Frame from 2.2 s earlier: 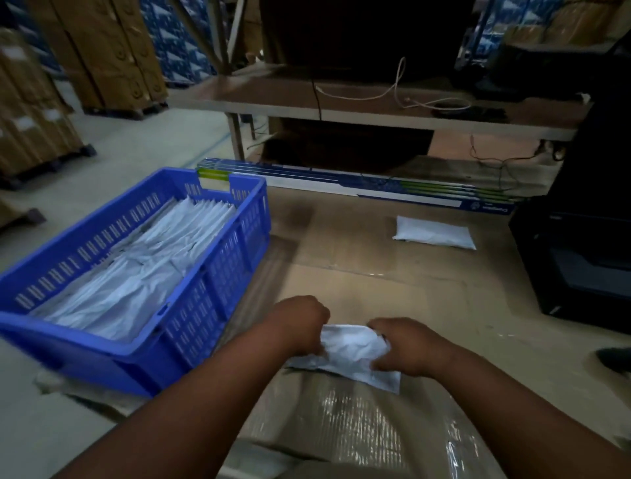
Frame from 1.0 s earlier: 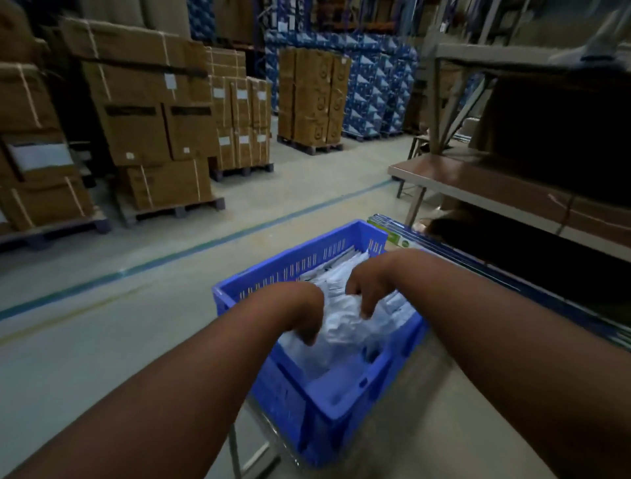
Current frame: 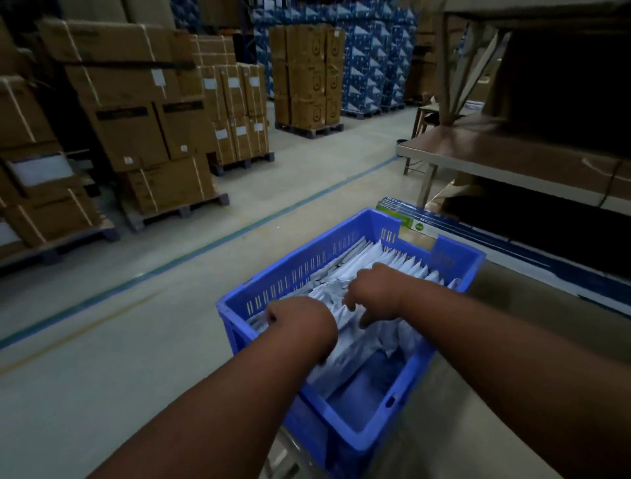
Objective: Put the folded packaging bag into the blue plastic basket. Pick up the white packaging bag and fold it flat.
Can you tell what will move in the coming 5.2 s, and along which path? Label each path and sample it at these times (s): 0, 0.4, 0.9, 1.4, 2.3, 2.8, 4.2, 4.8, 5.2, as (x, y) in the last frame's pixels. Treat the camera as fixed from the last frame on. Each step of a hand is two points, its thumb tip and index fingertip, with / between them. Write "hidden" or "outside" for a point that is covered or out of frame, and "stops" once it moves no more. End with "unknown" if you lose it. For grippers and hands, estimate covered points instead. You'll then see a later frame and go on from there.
left hand: (325, 359)/(310, 317) (504, 331)/(466, 299) outside outside outside outside outside outside outside
right hand: (360, 327)/(351, 307) (519, 318)/(511, 304) outside outside outside outside outside outside outside

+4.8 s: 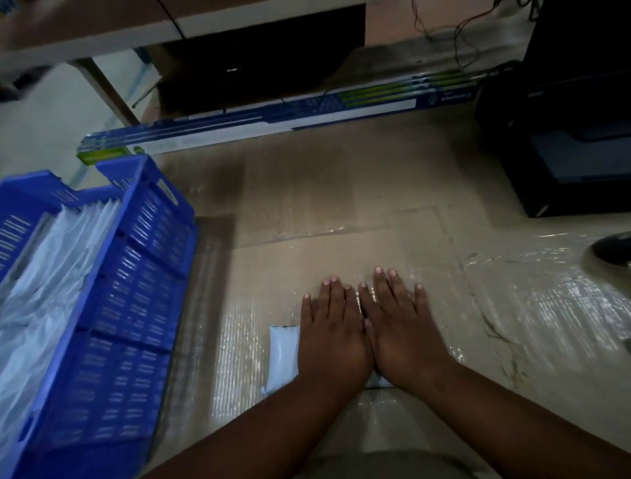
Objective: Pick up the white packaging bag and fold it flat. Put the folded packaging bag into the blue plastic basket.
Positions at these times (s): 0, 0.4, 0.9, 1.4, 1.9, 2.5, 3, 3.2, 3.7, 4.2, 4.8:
white packaging bag: (330, 358) (330, 357) (340, 352) (329, 350) (324, 357) (332, 364) (347, 370) (342, 367) (345, 369) (337, 379) outside
left hand: (361, 320)/(349, 290) (360, 319)/(348, 290) (319, 347)/(313, 308) (315, 340)/(309, 306) (313, 349)/(303, 312) (313, 409)/(300, 350) (341, 371)/(341, 327) (326, 371)/(324, 327) (331, 365)/(321, 318) (310, 384)/(290, 325) (57, 376)/outside
right hand: (368, 320)/(367, 287) (368, 318)/(366, 285) (330, 349)/(321, 308) (326, 342)/(324, 308) (328, 349)/(321, 317) (335, 397)/(315, 348) (358, 362)/(353, 322) (341, 370)/(334, 320) (332, 369)/(326, 324) (352, 365)/(333, 299) (80, 279)/(44, 269)

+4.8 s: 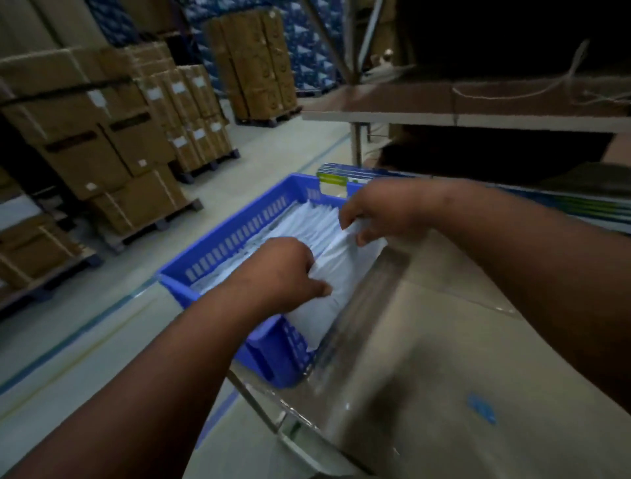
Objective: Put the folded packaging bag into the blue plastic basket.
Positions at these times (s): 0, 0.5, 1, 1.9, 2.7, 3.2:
white packaging bag: (333, 281) (274, 278) (287, 295) hidden hidden hidden
blue plastic basket: (276, 272) (276, 272) (276, 272) (246, 282) (291, 294) (268, 310)
left hand: (330, 287)/(299, 280) (265, 294)/(242, 290) (264, 310)/(268, 288) (212, 349)/(222, 330) (237, 317)/(248, 314) (220, 341)/(232, 332)
right hand: (359, 243)/(343, 229) (294, 253)/(282, 246) (297, 281)/(287, 280) (248, 365)/(272, 356) (325, 364)/(336, 346) (304, 392)/(319, 372)

